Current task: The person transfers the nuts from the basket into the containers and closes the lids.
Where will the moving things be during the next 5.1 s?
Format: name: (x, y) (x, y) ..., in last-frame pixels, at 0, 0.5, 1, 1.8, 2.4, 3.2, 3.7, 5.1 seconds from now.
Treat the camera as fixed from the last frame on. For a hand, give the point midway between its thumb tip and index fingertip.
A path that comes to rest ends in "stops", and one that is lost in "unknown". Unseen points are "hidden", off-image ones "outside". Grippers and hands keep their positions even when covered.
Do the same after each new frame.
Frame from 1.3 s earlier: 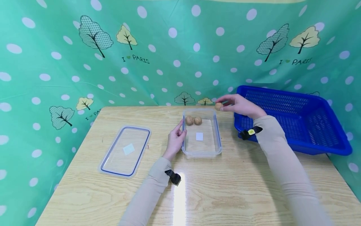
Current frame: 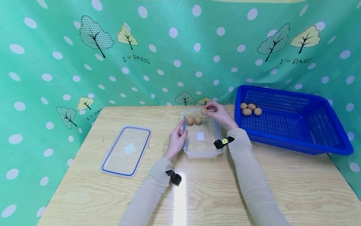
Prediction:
brown walnut: (204, 111) (200, 124) stops
right hand: (203, 110) (206, 111) (204, 111) (205, 108) (217, 111) (239, 107) (247, 101) (247, 109)

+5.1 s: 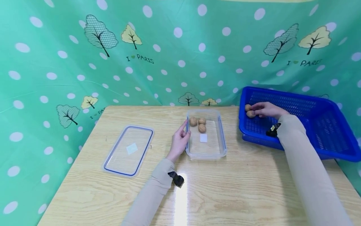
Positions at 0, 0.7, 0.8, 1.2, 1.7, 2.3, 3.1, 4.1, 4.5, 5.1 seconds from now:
clear plastic container: (205, 135) (205, 135) (205, 135) (205, 135) (205, 135) (207, 133) (201, 129) stops
brown walnut: (250, 114) (248, 118) (248, 118) (250, 113) (251, 108) (248, 105) (224, 108) (196, 112) (191, 113) (190, 126)
left hand: (186, 126) (186, 126) (186, 126) (187, 126) (186, 126) (188, 124) (182, 120) stops
right hand: (252, 111) (248, 116) (248, 116) (251, 112) (251, 107) (249, 103) (224, 107) (195, 110) (190, 113) (191, 116)

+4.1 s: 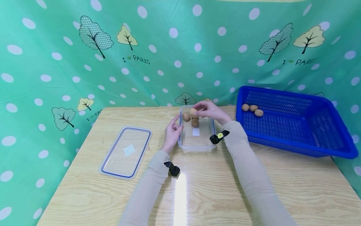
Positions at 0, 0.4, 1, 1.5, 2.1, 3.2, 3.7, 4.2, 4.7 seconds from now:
brown walnut: (193, 112) (188, 114) (188, 127) stops
right hand: (192, 111) (187, 113) (188, 117) (190, 113) (193, 116) (220, 123) (238, 122) (251, 112) (258, 103)

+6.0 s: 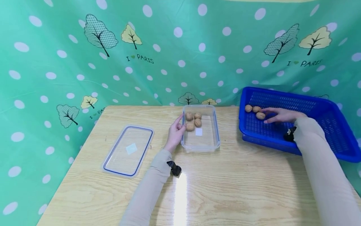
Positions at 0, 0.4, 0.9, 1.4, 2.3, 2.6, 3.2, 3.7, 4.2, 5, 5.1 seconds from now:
brown walnut: (261, 116) (263, 124) (263, 121) (261, 115) (249, 108) (236, 110) (210, 117) (203, 128) stops
right hand: (262, 117) (262, 123) (261, 120) (260, 114) (246, 107) (233, 109) (207, 117) (204, 114) (204, 114) (219, 114) (222, 114)

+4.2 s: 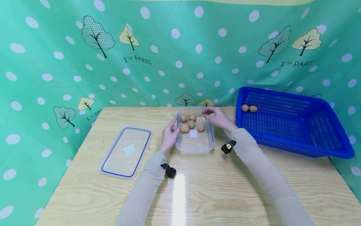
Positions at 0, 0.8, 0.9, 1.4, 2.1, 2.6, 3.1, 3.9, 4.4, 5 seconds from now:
right hand: (202, 114) (216, 114) (219, 114) (236, 109) (251, 101) (251, 99) (253, 100) (251, 106) (250, 109) (252, 112)

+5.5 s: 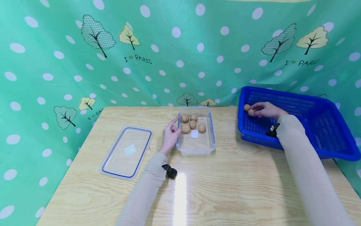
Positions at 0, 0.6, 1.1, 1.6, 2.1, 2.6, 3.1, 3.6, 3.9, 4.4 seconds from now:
brown walnut: (251, 112) (254, 105) (251, 101) (244, 99) (232, 104) (220, 108) (209, 113) (204, 116) (193, 141) (193, 141)
right hand: (251, 111) (253, 104) (250, 99) (243, 98) (231, 103) (218, 107) (208, 112) (202, 115) (203, 114) (209, 114)

